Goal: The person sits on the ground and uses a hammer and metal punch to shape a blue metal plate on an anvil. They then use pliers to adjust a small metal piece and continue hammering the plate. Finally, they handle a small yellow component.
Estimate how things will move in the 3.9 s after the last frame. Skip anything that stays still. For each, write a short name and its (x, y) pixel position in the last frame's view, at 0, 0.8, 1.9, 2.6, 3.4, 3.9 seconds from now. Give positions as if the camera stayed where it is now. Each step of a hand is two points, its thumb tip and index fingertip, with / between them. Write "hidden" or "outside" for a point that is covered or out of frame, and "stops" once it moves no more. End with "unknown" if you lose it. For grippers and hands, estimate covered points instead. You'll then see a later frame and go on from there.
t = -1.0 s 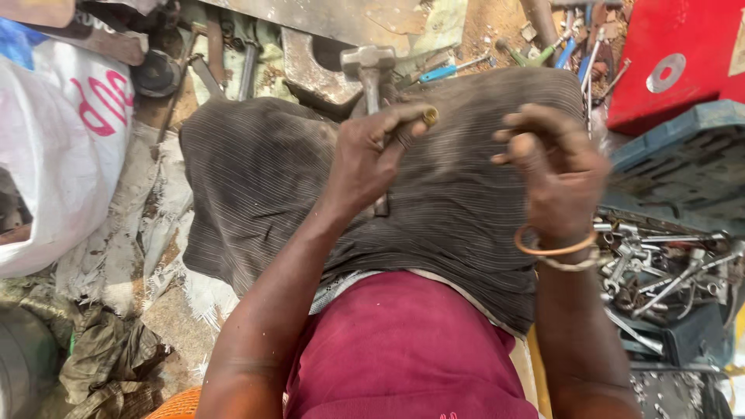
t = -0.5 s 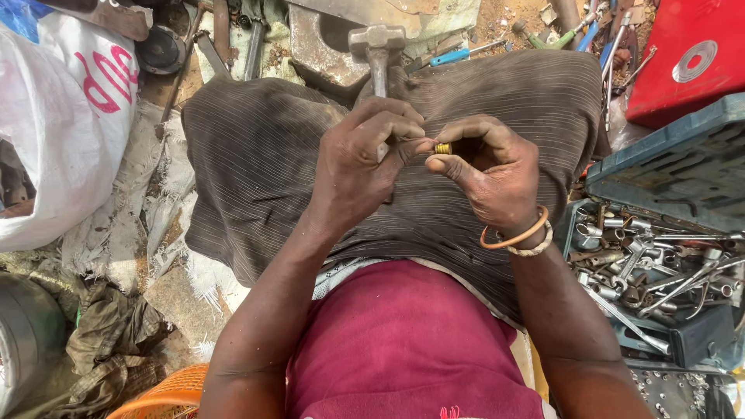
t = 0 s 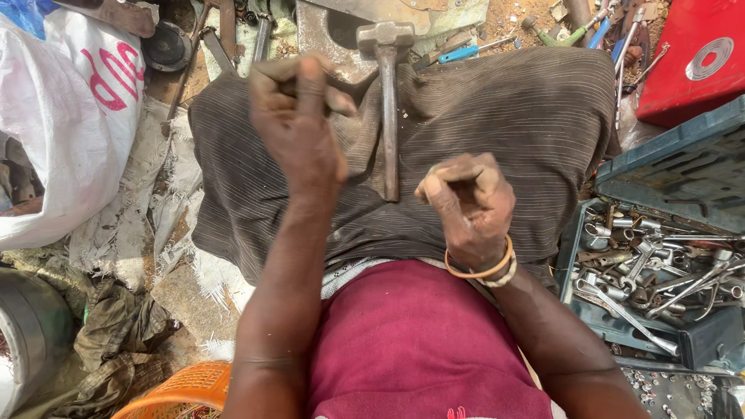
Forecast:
steel hammer: (388, 93) (388, 93) (388, 93) (397, 97) (392, 89) (379, 143)
small yellow coil component: hidden hidden hidden (408, 97) (410, 102) (277, 23)
left hand: (302, 38)/(300, 50) (400, 144)/(404, 148) (263, 196)/(248, 184) (401, 181)/(383, 150) (402, 171)/(385, 151) (399, 188)/(390, 160)
right hand: (429, 178)/(444, 172) (421, 156)/(408, 166) (486, 14)/(479, 19) (410, 94)/(412, 91) (415, 68)/(413, 71) (314, 36)/(318, 8)

